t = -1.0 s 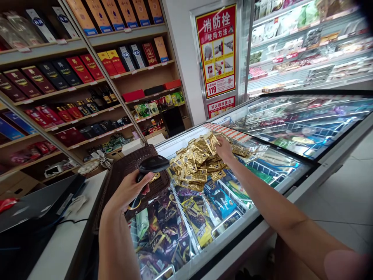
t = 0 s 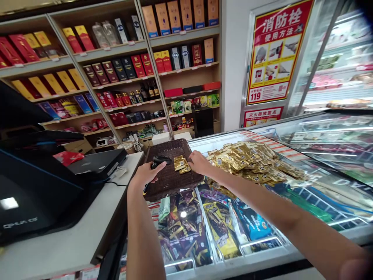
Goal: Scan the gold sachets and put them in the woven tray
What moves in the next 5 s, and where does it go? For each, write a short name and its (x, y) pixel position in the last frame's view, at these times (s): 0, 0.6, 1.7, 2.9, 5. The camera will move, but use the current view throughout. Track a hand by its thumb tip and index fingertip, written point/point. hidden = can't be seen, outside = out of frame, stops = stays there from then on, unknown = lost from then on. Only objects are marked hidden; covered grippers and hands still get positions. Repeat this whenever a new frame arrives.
black barcode scanner: (159, 162) (152, 160) (195, 162) (197, 160) (156, 158)
gold sachet: (180, 162) (181, 165) (226, 165) hidden hidden
left hand: (168, 162)/(161, 170) (161, 161)/(157, 169) (199, 168)/(191, 173) (202, 166)/(192, 172) (164, 161)/(158, 169)
right hand: (189, 162)/(189, 161) (180, 164)/(174, 165) (224, 161)/(224, 160) (231, 155)/(229, 156) (175, 179)/(173, 163)

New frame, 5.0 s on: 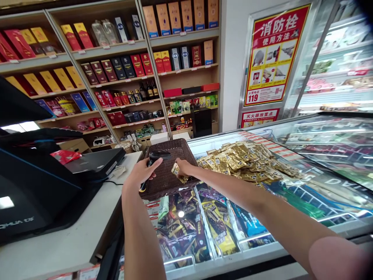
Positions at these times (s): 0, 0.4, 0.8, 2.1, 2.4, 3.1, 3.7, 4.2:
black barcode scanner: (156, 156) (170, 147) (185, 147) (187, 149) (174, 146) (207, 146) (244, 159) (258, 146)
gold sachet: (179, 173) (211, 153) hidden hidden hidden hidden hidden hidden
left hand: (165, 159)/(158, 167) (174, 152)/(169, 161) (190, 155)/(182, 162) (194, 154)/(184, 163) (180, 151)/(173, 159) (212, 147)/(207, 156) (227, 151)/(226, 151) (220, 164)/(209, 164)
right hand: (174, 178)/(172, 162) (209, 153)/(208, 149) (222, 152)/(217, 144) (246, 147)/(244, 145) (242, 142)/(243, 140) (207, 180)/(204, 164) (235, 169)/(232, 162) (250, 158)/(248, 154)

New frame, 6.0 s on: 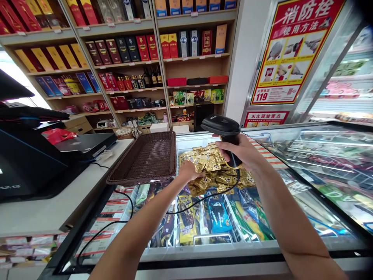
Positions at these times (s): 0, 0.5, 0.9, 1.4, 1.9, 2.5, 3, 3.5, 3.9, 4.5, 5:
black barcode scanner: (224, 131) (220, 134) (203, 150) (200, 154) (203, 154) (217, 148) (226, 140) (217, 147) (212, 151) (210, 154) (204, 157)
gold sachet: (197, 166) (185, 147) (168, 152) (167, 152) (136, 163) (133, 166) stops
gold sachet: hidden hidden hidden hidden hidden hidden (197, 161) (172, 150) (171, 148) (171, 148) (163, 150)
left hand: (206, 176)/(194, 167) (188, 158)/(183, 153) (171, 162)/(167, 159) (170, 163)/(166, 159) (137, 157)/(135, 158) (194, 178)/(198, 171) (195, 166)/(192, 166) (163, 149)/(165, 150) (161, 148)/(163, 149) (161, 147)/(163, 149) (154, 149)/(155, 150)
right hand: (215, 142)/(213, 138) (211, 148)/(218, 149) (200, 166)/(206, 165) (198, 170)/(202, 168) (200, 172)/(207, 170) (216, 165)/(219, 160) (225, 158)/(227, 154) (216, 165)/(220, 162) (214, 170)/(216, 167) (212, 174)/(213, 169) (206, 174)/(207, 170)

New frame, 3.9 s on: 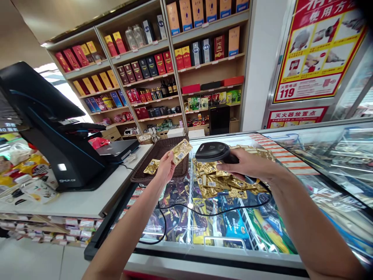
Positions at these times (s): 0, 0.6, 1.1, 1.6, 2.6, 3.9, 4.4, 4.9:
black barcode scanner: (216, 153) (214, 156) (210, 159) (221, 148) (220, 159) (251, 208) (274, 220) (256, 210)
gold sachet: (181, 151) (181, 150) (176, 153) (170, 155) (159, 158) stops
gold sachet: hidden hidden hidden hidden (193, 153) (156, 162) stops
left hand: (173, 151)/(175, 152) (174, 150)/(175, 151) (168, 152)/(169, 153) (171, 148)/(166, 145) (194, 157)/(191, 157) (177, 155)/(178, 152) (220, 166)/(212, 159) unknown
right hand: (216, 170)/(221, 168) (214, 173)/(218, 170) (210, 174)/(214, 171) (218, 163)/(224, 161) (213, 169)/(221, 168) (237, 221)/(239, 221) (257, 235)/(258, 232) (242, 226)/(248, 227)

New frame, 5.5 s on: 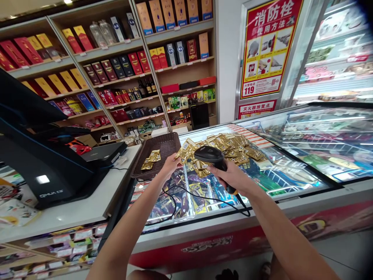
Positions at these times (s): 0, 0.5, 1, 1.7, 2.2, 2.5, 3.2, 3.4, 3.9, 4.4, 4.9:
black barcode scanner: (213, 159) (215, 169) (224, 166) (249, 165) (238, 166) (235, 164) (223, 164) (220, 165) (210, 166) (222, 167) (246, 173)
gold sachet: (186, 152) (170, 154) (155, 156) (155, 156) (155, 156) (155, 156) (155, 156) (155, 156) hidden hidden hidden
gold sachet: hidden hidden hidden (209, 143) (196, 152) (193, 153) (190, 156) (189, 158) (177, 161) (164, 162) (152, 162)
right hand: (207, 168)/(214, 170) (209, 180)/(215, 184) (218, 174)/(225, 180) (242, 174)/(244, 180) (232, 176)/(236, 182) (229, 176)/(235, 182) (216, 176)/(221, 179) (213, 176)/(220, 180) (204, 177)/(211, 183) (215, 178)/(219, 181) (239, 183)/(243, 189)

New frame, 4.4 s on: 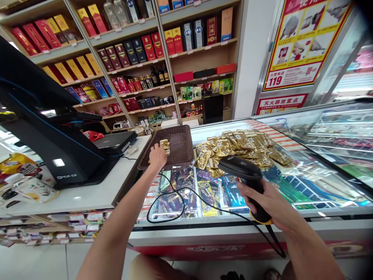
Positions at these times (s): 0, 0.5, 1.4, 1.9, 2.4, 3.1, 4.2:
black barcode scanner: (245, 172) (278, 184) (265, 179) (238, 174) (238, 179) (286, 183) (244, 183)
gold sachet: (173, 156) (160, 156) (160, 156) (160, 156) hidden hidden hidden
gold sachet: hidden (206, 152) (202, 155) (198, 156) (180, 157) (160, 158) (160, 158)
gold sachet: hidden hidden hidden hidden hidden (218, 161) (202, 152)
left hand: (171, 154)/(169, 151) (206, 162)/(209, 156) (196, 156)/(195, 154) (193, 161)/(189, 158) unknown
right hand: (237, 185)/(238, 187) (270, 196)/(270, 201) (254, 193)/(260, 200) (229, 190)/(234, 190) (230, 193)/(239, 201) (275, 196)/(273, 199) (240, 203)/(240, 194)

